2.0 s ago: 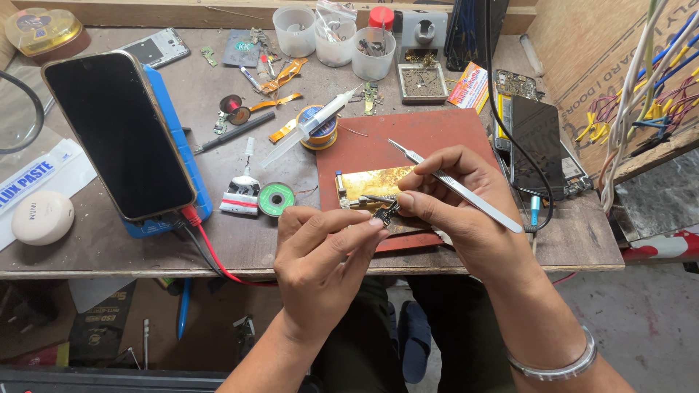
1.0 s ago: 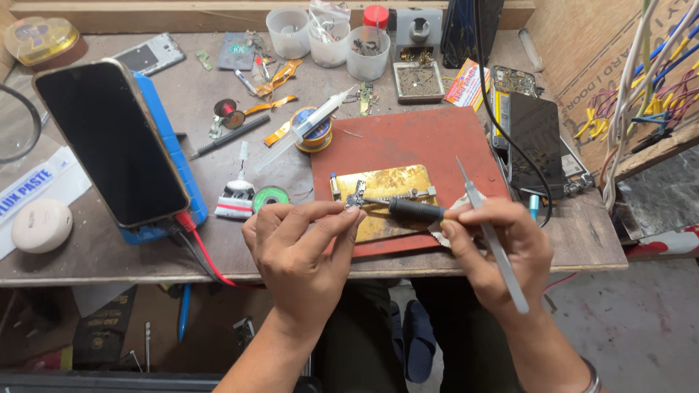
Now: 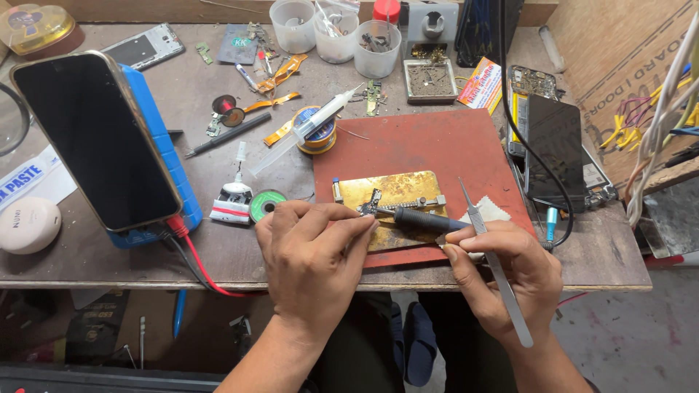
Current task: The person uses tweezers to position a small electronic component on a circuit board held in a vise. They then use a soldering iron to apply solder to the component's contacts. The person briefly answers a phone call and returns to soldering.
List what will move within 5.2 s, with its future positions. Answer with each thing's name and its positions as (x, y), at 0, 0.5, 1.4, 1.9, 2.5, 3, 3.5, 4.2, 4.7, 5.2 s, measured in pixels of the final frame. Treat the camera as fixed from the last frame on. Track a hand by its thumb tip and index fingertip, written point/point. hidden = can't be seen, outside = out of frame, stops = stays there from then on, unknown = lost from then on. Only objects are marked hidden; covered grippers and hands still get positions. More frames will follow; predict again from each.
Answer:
silver metal tweezers: (494, 262) (492, 262) (509, 285) (500, 302) (496, 302) (495, 300) (496, 300) (491, 296) (489, 293) (498, 287)
right hand: (454, 251)/(470, 240) (451, 250)/(465, 239) (464, 266)/(465, 248) (452, 275)/(454, 260) (446, 275)/(449, 260) (447, 275)/(448, 260) (447, 274)/(448, 260) (444, 271)/(444, 255) (443, 270)/(445, 252) (455, 273)/(460, 252)

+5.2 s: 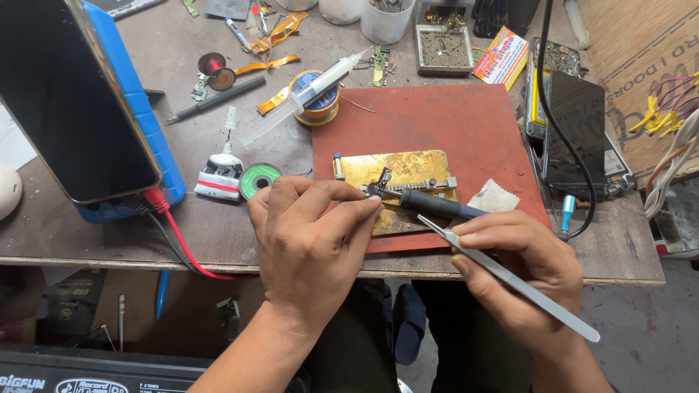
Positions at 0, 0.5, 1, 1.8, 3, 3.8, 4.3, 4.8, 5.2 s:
silver metal tweezers: (506, 276) (535, 254) (531, 241) (478, 187) (478, 192) (506, 165) (478, 176) (470, 169) (477, 169)
right hand: (460, 260)/(468, 238) (470, 243)/(477, 218) (457, 234)/(463, 205) (425, 217)/(435, 185) (421, 219)/(432, 201) (433, 180)/(455, 173) (407, 182)/(428, 172) (403, 180)/(424, 172) (409, 179)/(432, 170)

